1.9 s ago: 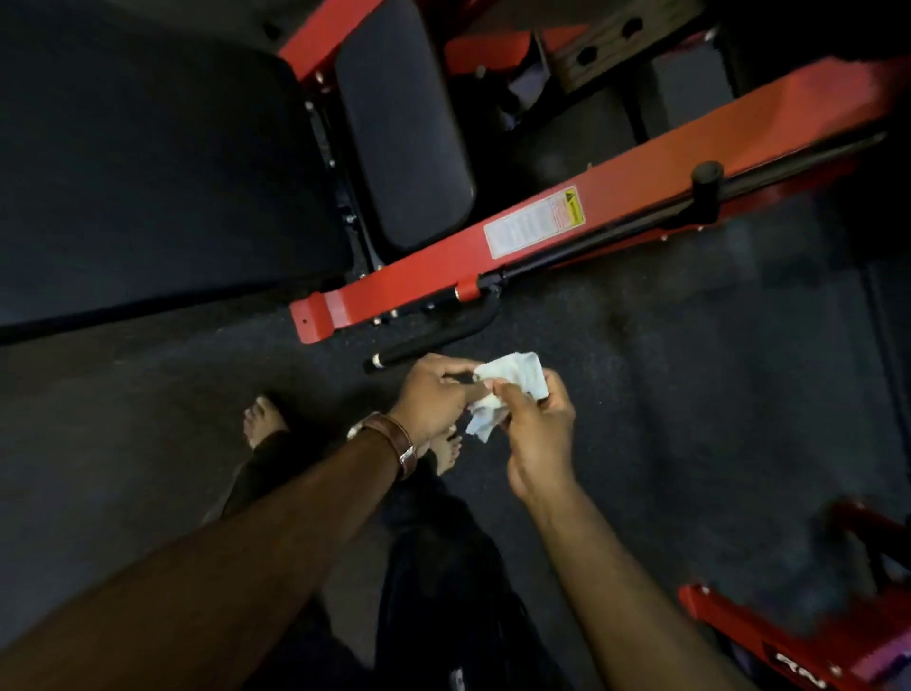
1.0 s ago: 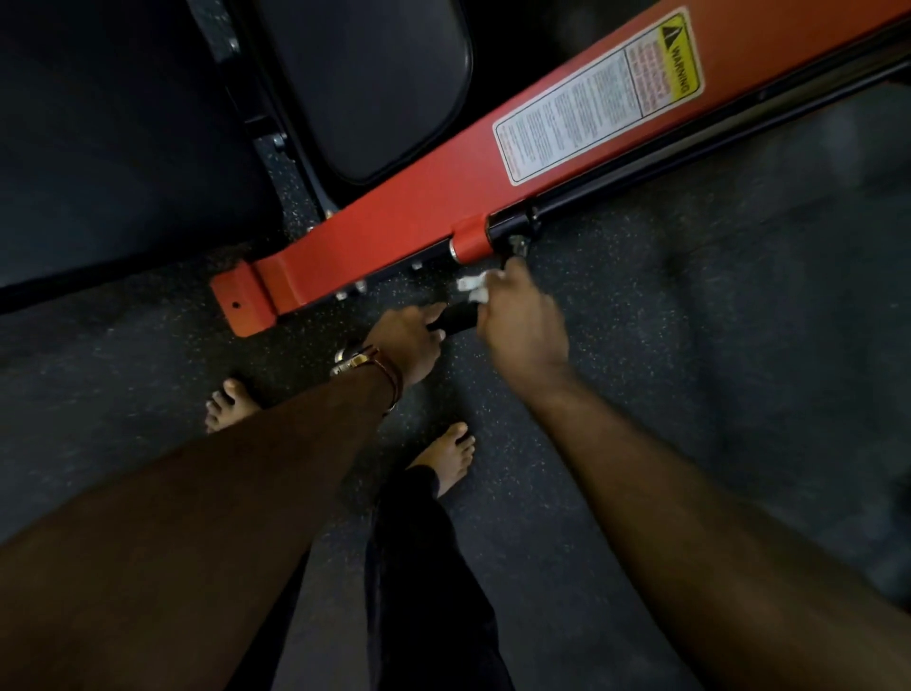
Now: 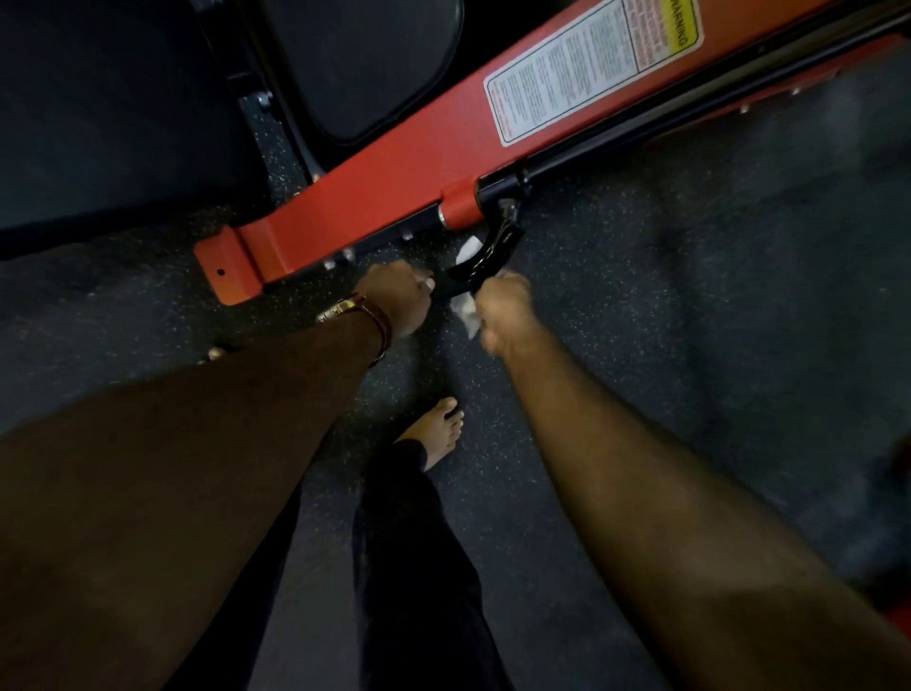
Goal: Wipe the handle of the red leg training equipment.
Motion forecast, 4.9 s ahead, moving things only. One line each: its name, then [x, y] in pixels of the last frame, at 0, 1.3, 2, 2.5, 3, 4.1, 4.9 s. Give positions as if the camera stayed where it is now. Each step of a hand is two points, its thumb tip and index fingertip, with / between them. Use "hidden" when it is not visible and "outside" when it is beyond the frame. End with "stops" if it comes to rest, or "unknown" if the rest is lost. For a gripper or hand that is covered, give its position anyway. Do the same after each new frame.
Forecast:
white wet wipe: [465, 292] [432, 271] [465, 261] [430, 318] [375, 292] [425, 281] [350, 302]
left hand: [428, 279]/[425, 285] [389, 312]/[409, 285] [380, 337]/[394, 279] [382, 339]/[379, 283] [375, 357]/[364, 310] [359, 354]/[361, 298] [339, 362]/[349, 306]
right hand: [483, 281]/[473, 261] [444, 292]/[444, 271] [456, 280]/[453, 257] [440, 312]/[437, 298] [392, 304]/[399, 292] [430, 310]/[422, 290] [368, 318]/[371, 312]

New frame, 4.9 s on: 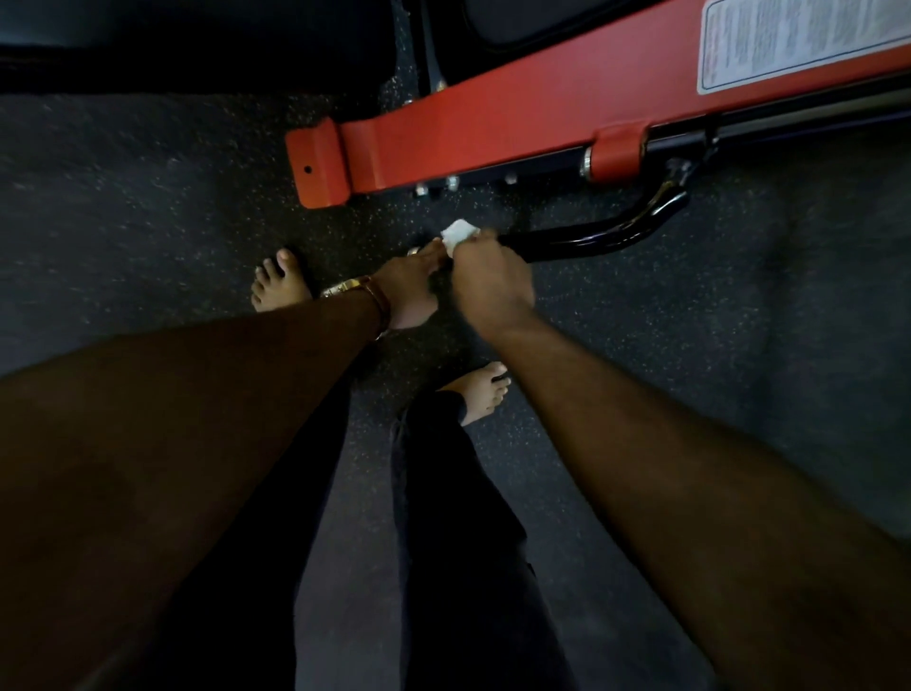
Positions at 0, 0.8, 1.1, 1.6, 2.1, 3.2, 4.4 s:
white wet wipe: [458, 235] [467, 285] [500, 276] [475, 225] [436, 231] [446, 290] hidden
left hand: [425, 297]/[447, 240] [429, 294]/[448, 243] [423, 295]/[448, 242] [412, 309]/[428, 269] [410, 293]/[423, 263] [408, 266]/[406, 279] [365, 328]/[363, 305]
right hand: [474, 258]/[476, 253] [472, 283]/[463, 274] [488, 281]/[486, 263] [479, 255]/[492, 233] [428, 252]/[432, 249] [447, 288]/[440, 277] [395, 278]/[403, 270]

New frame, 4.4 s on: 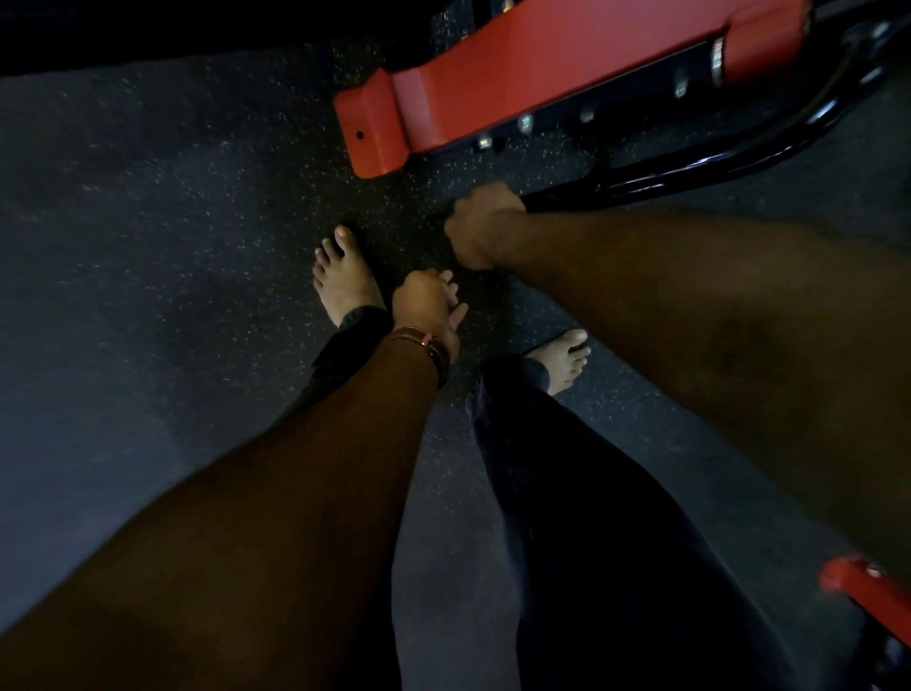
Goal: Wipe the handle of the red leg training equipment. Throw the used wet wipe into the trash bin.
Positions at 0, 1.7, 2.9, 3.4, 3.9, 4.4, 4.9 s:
white wet wipe: hidden [595, 231] [648, 47] hidden hidden hidden hidden
left hand: [441, 299]/[434, 275] [482, 247]/[488, 215] [540, 122]/[531, 38] unknown
right hand: [468, 241]/[475, 232] [566, 224]/[564, 218] [630, 79]/[639, 12] unknown

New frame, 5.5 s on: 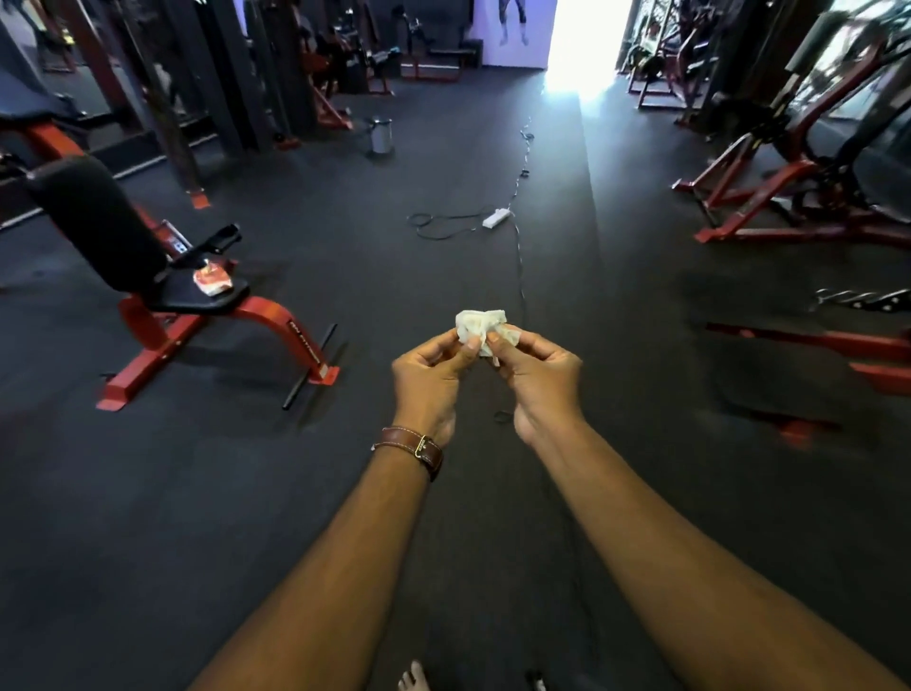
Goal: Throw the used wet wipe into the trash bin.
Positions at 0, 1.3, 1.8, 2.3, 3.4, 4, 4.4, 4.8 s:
white wet wipe: [483, 328] [510, 141] [481, 112] [464, 90] [424, 62] [419, 51] [415, 45] [408, 46]
left hand: [478, 335]/[469, 322] [506, 147]/[502, 146] [479, 113]/[476, 113] [463, 91]/[461, 90] [423, 61]/[422, 63] [417, 50]/[416, 51] [414, 45]/[413, 45] [407, 46]/[406, 47]
right hand: [486, 331]/[495, 324] [511, 146]/[514, 142] [482, 115]/[483, 114] [464, 94]/[465, 94] [425, 63]/[426, 64] [420, 51]/[420, 51] [416, 45]/[416, 47] [408, 46]/[409, 46]

